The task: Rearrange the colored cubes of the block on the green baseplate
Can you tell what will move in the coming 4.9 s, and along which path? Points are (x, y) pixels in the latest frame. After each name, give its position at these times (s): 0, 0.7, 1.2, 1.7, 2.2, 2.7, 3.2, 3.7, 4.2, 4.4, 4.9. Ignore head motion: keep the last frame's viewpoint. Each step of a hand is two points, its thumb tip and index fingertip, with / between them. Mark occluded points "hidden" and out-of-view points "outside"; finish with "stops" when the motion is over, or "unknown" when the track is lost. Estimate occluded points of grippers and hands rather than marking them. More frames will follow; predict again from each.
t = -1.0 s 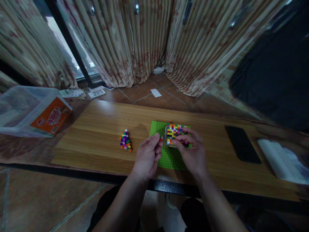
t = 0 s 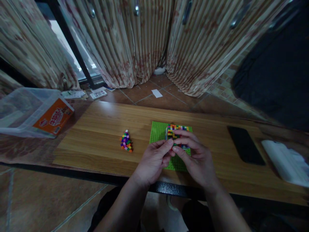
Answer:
small red cube: hidden (163, 139) (164, 139) (163, 140) (169, 142) (175, 144) (190, 141) (181, 141) (180, 142) (180, 142) hidden
left hand: (177, 141)/(174, 149) (167, 136)/(165, 142) (167, 136)/(165, 142) (167, 136)/(166, 142) (170, 138)/(170, 141) (178, 141)/(175, 141) (163, 135)/(165, 139) (162, 135)/(164, 138) (162, 136)/(164, 139) (162, 135)/(164, 138) (148, 129)/(162, 132)
right hand: (174, 147)/(172, 145) (183, 145)/(180, 143) (180, 144)/(180, 145) (179, 144)/(179, 147) (178, 145)/(174, 142) (175, 148)/(171, 147) (189, 145)/(189, 143) (182, 145)/(182, 144) (182, 144)/(182, 145) (182, 144)/(182, 146) (179, 146)/(176, 144)

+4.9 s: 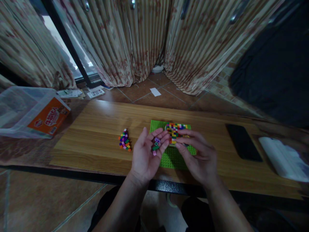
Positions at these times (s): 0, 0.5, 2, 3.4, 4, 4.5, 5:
small purple cube: (157, 140) (165, 143) (184, 142) hidden hidden hidden hidden
small green cube: (156, 147) (162, 148) (153, 149) (167, 145) (175, 141) (196, 139) (187, 143)
small green cube: (154, 149) (160, 151) (150, 148) (161, 143) hidden hidden hidden
left hand: (146, 127)/(161, 130) (150, 125)/(169, 130) (149, 131)/(158, 133) (155, 128)/(169, 134) (176, 141)/(173, 142) (168, 137)/(164, 140) (169, 138)/(164, 140)
right hand: (178, 144)/(175, 143) (168, 146)/(162, 140) (184, 143)/(184, 147) (171, 147)/(168, 147) (175, 144)/(173, 143) (198, 141)/(194, 139) (189, 145)/(187, 146)

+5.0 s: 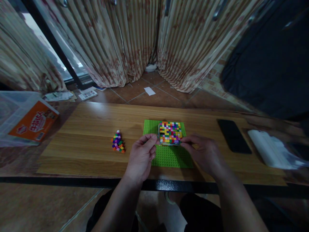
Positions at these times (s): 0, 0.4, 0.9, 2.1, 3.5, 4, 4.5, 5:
green baseplate with multicolored cube block: (168, 138) (168, 138) (168, 138) (168, 138) (168, 138) (168, 138) (169, 134) (175, 139)
left hand: (161, 137)/(156, 139) (161, 137)/(156, 139) (164, 138)/(161, 141) (161, 138)/(162, 140) (162, 137)/(161, 139) (162, 138)/(158, 137) (162, 136)/(157, 135) (162, 130)/(163, 133)
right hand: (182, 143)/(180, 144) (180, 142)/(179, 143) (179, 141)/(178, 140) (182, 142)/(182, 142) (179, 140)/(182, 140) (178, 138)/(181, 139) (181, 122)/(175, 117) (189, 121)/(178, 127)

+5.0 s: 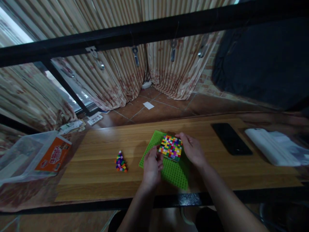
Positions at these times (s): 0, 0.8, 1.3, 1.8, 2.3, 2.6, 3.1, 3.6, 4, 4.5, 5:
green baseplate with multicolored cube block: (169, 153) (156, 149) stops
left hand: (157, 146)/(160, 148) (141, 139)/(149, 139) (131, 143)/(147, 137) (140, 146)/(144, 150) (145, 146)/(148, 151) (145, 146)/(147, 150) (141, 145)/(143, 149) (141, 146)/(143, 150) (141, 145)/(145, 149) (146, 146)/(149, 151) (146, 146)/(151, 148)
right hand: (181, 133)/(174, 139) (178, 141)/(176, 142) (149, 153)/(145, 149) (148, 149)/(144, 149) (150, 148)/(149, 147) (162, 140)/(162, 139) (158, 138)/(157, 140) (158, 140)/(157, 142) (157, 141)/(157, 142) (152, 147)/(150, 145) (164, 138)/(163, 137)

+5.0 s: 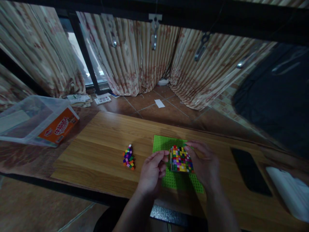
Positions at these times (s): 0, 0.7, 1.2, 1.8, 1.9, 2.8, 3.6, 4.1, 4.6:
left hand: (167, 151)/(169, 154) (167, 152)/(167, 154) (164, 151)/(164, 152) (92, 141)/(91, 142) (91, 141)/(91, 142) (113, 141)/(113, 140) (121, 142)/(119, 142) (118, 143)/(118, 143) (121, 143)/(121, 143)
right hand: (185, 147)/(183, 146) (177, 146)/(175, 148) (178, 147)/(176, 145) (119, 160)/(128, 144) (116, 158)/(124, 145) (124, 152)/(128, 155) (130, 151)/(129, 153) (127, 150)/(128, 154) (130, 142)/(132, 151)

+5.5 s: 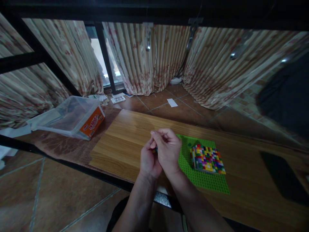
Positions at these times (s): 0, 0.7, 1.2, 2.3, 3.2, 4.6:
bunch of loose colored cubes: (155, 150) (148, 151) (148, 150) (148, 150) (135, 147) (196, 154)
left hand: (155, 138)/(156, 139) (145, 138)/(146, 142) (144, 140)/(148, 139) (144, 140)/(146, 140) (132, 137)/(131, 138) (204, 140)/(199, 144)
right hand: (153, 130)/(155, 136) (188, 143)/(193, 145) (183, 138)/(186, 140) (159, 147)/(156, 147) (149, 155)/(145, 157) (215, 145)/(209, 142)

